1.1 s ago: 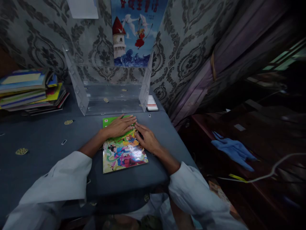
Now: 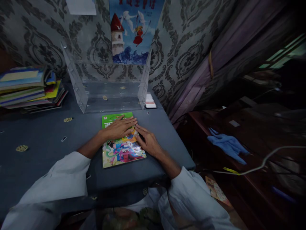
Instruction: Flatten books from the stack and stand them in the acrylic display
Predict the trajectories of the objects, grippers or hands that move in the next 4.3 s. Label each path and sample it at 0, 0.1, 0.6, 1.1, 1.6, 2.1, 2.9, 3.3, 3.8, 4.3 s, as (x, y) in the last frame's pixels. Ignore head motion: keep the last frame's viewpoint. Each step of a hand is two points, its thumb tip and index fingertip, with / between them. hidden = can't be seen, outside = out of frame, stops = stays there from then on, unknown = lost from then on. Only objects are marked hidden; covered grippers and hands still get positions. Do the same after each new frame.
left hand: (134, 130)/(138, 123) (134, 131)/(139, 124) (134, 135)/(139, 128) (136, 141)/(140, 132) (139, 152)/(143, 140) (140, 165)/(146, 149) (148, 171)/(144, 152) (142, 176)/(139, 156) (130, 181)/(128, 159) (121, 184)/(120, 163)
right hand: (135, 136)/(131, 127) (135, 136)/(131, 128) (136, 141)/(132, 131) (138, 147)/(134, 136) (141, 157)/(137, 145) (146, 166)/(140, 153) (149, 169)/(143, 158) (149, 169)/(141, 158) stops

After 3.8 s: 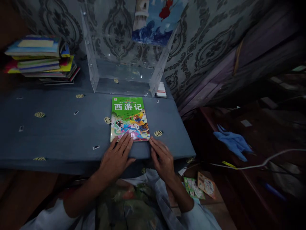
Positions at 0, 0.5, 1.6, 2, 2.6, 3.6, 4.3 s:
left hand: (134, 157)/(134, 138) (126, 158)/(127, 141) (123, 156)/(126, 140) (123, 156)/(126, 141) (123, 157)/(127, 140) (119, 147)/(126, 129) (118, 118)/(122, 107)
right hand: (152, 149)/(148, 139) (151, 150)/(147, 139) (146, 152)/(143, 139) stops

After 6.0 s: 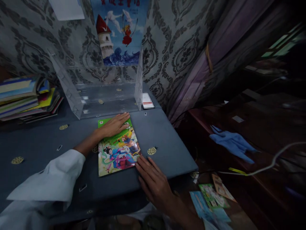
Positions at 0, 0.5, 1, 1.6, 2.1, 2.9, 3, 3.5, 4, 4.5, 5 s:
left hand: (129, 125)/(130, 117) (132, 133)/(135, 124) (136, 153)/(142, 142) (137, 175)/(147, 159) (138, 178)/(148, 162) (137, 179)/(147, 163) (137, 179)/(146, 163) (137, 178)/(146, 165) (137, 177)/(142, 166) (137, 176)/(145, 164) (134, 168)/(145, 163)
right hand: (142, 176)/(134, 164) (142, 176)/(133, 163) (142, 176)/(133, 163) (147, 178)/(139, 165) (149, 178)/(140, 167) (149, 178)/(140, 171) (149, 178)/(140, 171) (150, 178)/(141, 171) (132, 155)/(124, 144) (122, 128)/(119, 120) (126, 128)/(124, 119)

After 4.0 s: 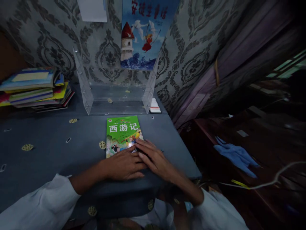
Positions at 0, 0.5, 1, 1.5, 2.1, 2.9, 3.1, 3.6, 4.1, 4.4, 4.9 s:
green illustrated children's book: (125, 139) (125, 139) (125, 139) (125, 139) (126, 130) stops
left hand: (143, 178)/(148, 168) (144, 177)/(151, 166) (141, 168)/(152, 165) (138, 158)/(149, 156) (136, 159)/(149, 155) (136, 161)/(148, 156) (136, 161)/(148, 156) (136, 159)/(149, 155) stops
right hand: (140, 155)/(133, 144) (130, 128)/(127, 120) (134, 129)/(132, 120) (136, 127)/(133, 119) (135, 124)/(132, 117) (134, 124)/(132, 117) (134, 124)/(132, 117) (138, 125)/(135, 119) (137, 125)/(135, 119) (134, 121)/(134, 115) (133, 119)/(134, 113)

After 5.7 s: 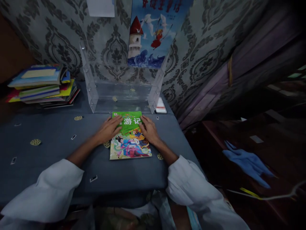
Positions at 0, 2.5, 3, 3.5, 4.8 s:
green illustrated children's book: (129, 132) (130, 133) (131, 137) (120, 138) (117, 143)
right hand: (138, 123)/(137, 116) (142, 121)/(142, 113) (144, 121)/(142, 114) (141, 122)/(144, 113) (146, 117)/(139, 120)

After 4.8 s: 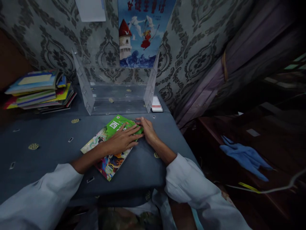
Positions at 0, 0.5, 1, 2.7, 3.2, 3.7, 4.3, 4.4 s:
green illustrated children's book: (113, 143) (112, 144) (116, 146) (125, 95) (136, 37) (140, 51) (139, 59) (139, 58)
left hand: (139, 143)/(144, 139) (110, 122)/(108, 116) (110, 118)/(111, 122) (108, 98)/(108, 84) (117, 47)/(113, 27) (126, 61)/(124, 46) (124, 57)/(118, 53) (123, 56)/(117, 50)
right hand: (141, 116)/(136, 120) (134, 124)/(136, 119) (139, 117)/(135, 122) (144, 97)/(142, 89) unknown

